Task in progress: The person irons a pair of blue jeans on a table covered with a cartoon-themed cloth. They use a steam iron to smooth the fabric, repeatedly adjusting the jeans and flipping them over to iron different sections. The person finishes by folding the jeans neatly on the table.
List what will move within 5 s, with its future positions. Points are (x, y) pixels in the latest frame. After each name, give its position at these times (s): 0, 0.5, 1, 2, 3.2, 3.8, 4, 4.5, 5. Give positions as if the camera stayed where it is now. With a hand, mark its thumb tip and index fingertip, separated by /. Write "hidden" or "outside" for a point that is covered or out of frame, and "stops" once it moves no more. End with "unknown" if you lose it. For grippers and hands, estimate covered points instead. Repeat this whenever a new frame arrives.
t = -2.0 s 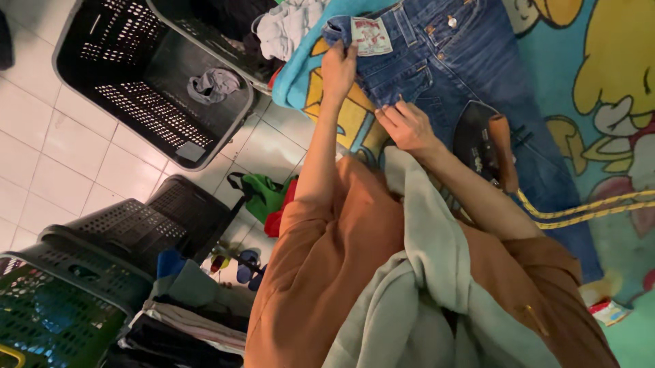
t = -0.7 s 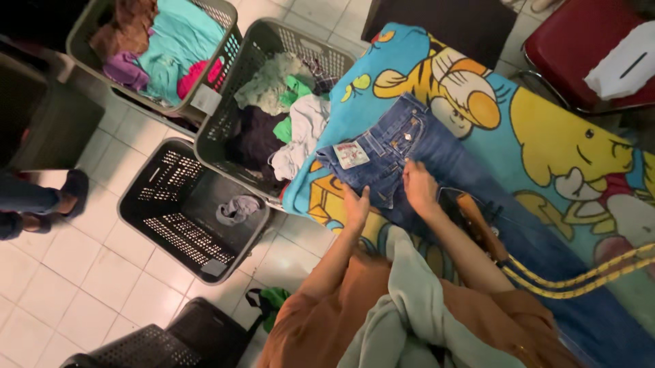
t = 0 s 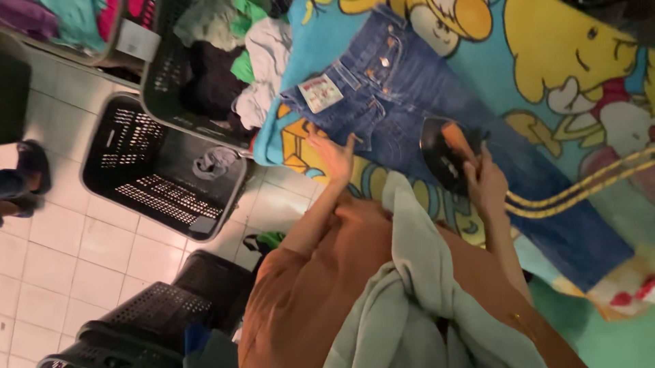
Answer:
blue jeans: (461, 123) (456, 138) (450, 135) (463, 133) (471, 166) (493, 173) (502, 177) (521, 183) (517, 183)
black steam iron with wooden handle: (452, 153) (394, 146) (357, 144) (409, 84) (552, 212) (561, 214) (589, 238) outside outside
left hand: (354, 135)/(313, 124) (306, 96)/(280, 110) (284, 91)/(284, 99) (278, 89)/(279, 98) (493, 123)/(495, 113) (509, 125)/(509, 120) (503, 136)/(503, 131) (549, 236)/(557, 224) (520, 159)/(519, 155)
right hand: (468, 164)/(487, 145) (413, 151)/(420, 135) (365, 149)/(375, 144) (411, 97)/(426, 90) (546, 218)/(552, 217) (552, 215)/(558, 219) (583, 242)/(592, 245) outside outside

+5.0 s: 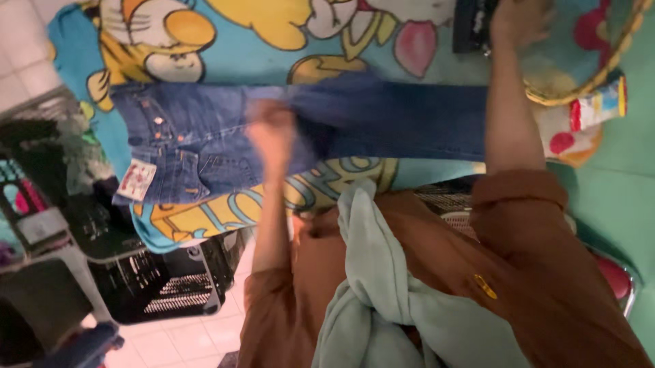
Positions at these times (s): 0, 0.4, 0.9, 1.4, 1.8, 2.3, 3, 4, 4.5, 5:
blue jeans: (307, 131) (251, 130) (233, 136) (213, 140) (195, 144) (205, 152) (221, 122) (252, 132) (266, 129) (276, 127)
black steam iron with wooden handle: (481, 22) (479, 8) (337, 99) (279, 99) (261, 112) (219, 103) (225, 175) (348, 102) (370, 72) (399, 32)
left hand: (276, 117)/(271, 115) (101, 215)/(93, 225) (197, 114)/(158, 95) (156, 145)/(131, 147) (137, 136)/(122, 133) (140, 135)/(124, 135) (158, 91)/(136, 74) (232, 176)/(239, 181) (239, 177)/(241, 180) (264, 164)/(269, 166)
right hand: outside outside (336, 87)/(348, 85) (262, 94)/(275, 67) (244, 110)/(254, 87) (196, 104)/(219, 95) (205, 194)/(223, 179) (340, 104)/(355, 91) unknown

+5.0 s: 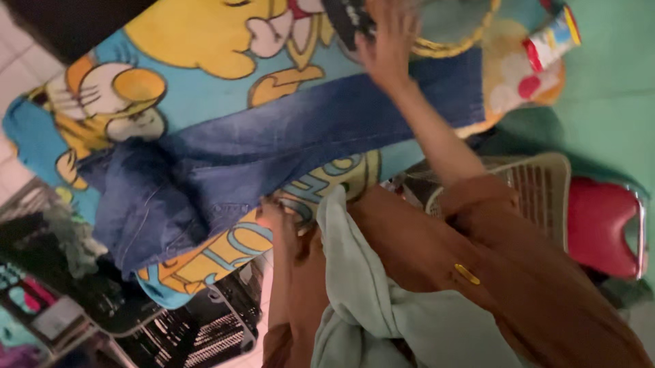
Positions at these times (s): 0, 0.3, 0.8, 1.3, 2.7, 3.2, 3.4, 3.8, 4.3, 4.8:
blue jeans: (261, 148) (272, 151) (265, 150) (274, 144) (280, 135) (272, 139) (259, 143) (249, 151) (238, 161) (238, 161)
black steam iron with wooden handle: (353, 18) (362, 11) (362, 11) (362, 11) (362, 11) (362, 11) (359, 36) (355, 75) (303, 176) (347, 168)
left hand: (261, 187)/(266, 188) (249, 192)/(253, 197) (255, 197)/(259, 209) (285, 168)/(265, 147) (357, 112)/(347, 80) (349, 125)/(335, 106) (298, 170)/(293, 173) (205, 227)/(210, 231) (174, 229)/(185, 234) (223, 197)/(227, 203)
right hand: (355, 28)/outside (472, 97)/(495, 93) (486, 75)/(496, 70) (482, 54)/(478, 36) (485, 52)/(502, 39) unknown

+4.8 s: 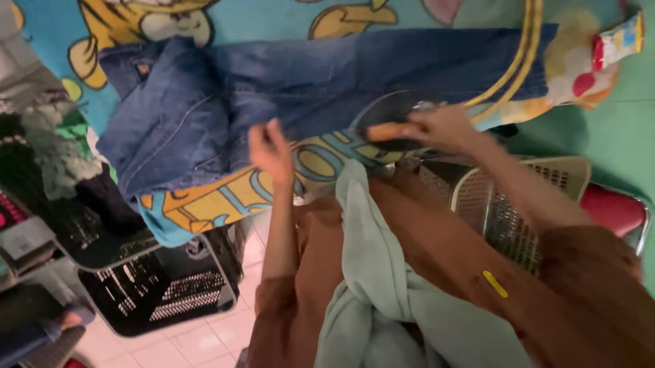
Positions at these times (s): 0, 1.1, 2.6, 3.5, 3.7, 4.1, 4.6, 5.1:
blue jeans: (297, 87) (328, 88) (339, 81) (339, 73) (338, 72) (328, 76) (304, 78) (282, 82)
black steam iron with wooden handle: (397, 125) (423, 77) outside outside outside outside outside outside
left hand: (272, 122)/(273, 131) (348, 32)/(338, 36) (331, 48)/(324, 47) (398, 25)/(392, 1) (407, 26)/(403, 7) (404, 25)/(389, 13) (264, 57)/(247, 36) (343, 67)/(334, 19)
right hand: (405, 133)/(417, 125) (425, 81)/(439, 81) outside (629, 2)/outside outside (545, 20)/(558, 1) unknown

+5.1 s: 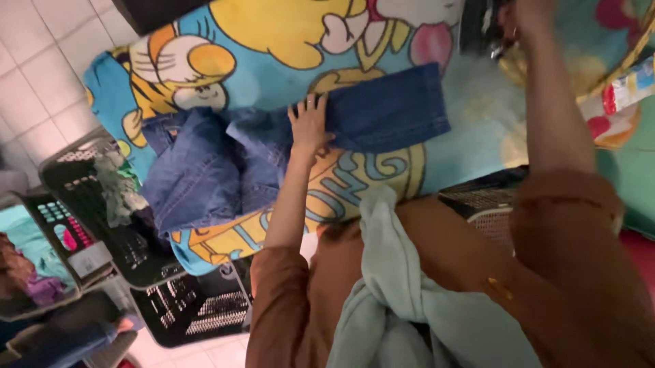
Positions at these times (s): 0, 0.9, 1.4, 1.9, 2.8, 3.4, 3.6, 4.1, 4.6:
blue jeans: (281, 143) (264, 149) (266, 140) (240, 152) (266, 137) (255, 159) (269, 159) (276, 157) (252, 175)
black steam iron with wooden handle: (489, 26) (312, 97) (469, 59) (480, 57) (499, 54) stops
left hand: (334, 128)/(324, 89) (234, 81)/(229, 81) (212, 149)/(215, 151) (312, 150)/(309, 149) (135, 221)/(125, 229) (139, 254)/(144, 254) (132, 250)/(138, 250) (168, 234)/(172, 233) (25, 252)/outside
right hand: outside/(504, 10) (301, 104)/(322, 100) (491, 26)/(502, 44) unknown

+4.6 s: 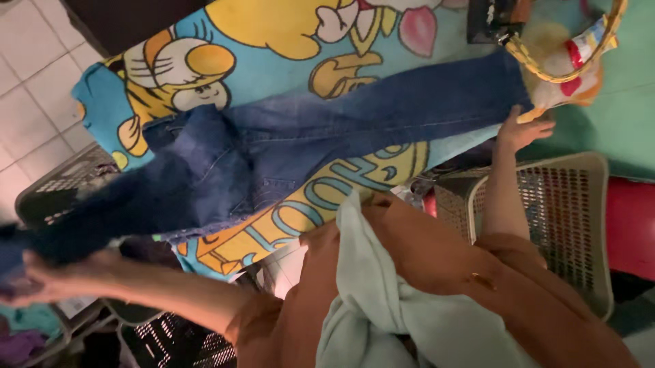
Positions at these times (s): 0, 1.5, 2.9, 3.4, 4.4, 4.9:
blue jeans: (281, 143) (333, 128) (333, 129) (324, 133) (338, 110) (249, 148)
left hand: (33, 254)/outside (317, 116)/(310, 103) (398, 152)/(403, 117) (390, 139)/(383, 110) (386, 147)/(363, 116) (365, 136)/(346, 120)
right hand: (522, 96)/(555, 100) (505, 105)/(518, 107) (498, 83)/(521, 75) (514, 77)/(549, 74) unknown

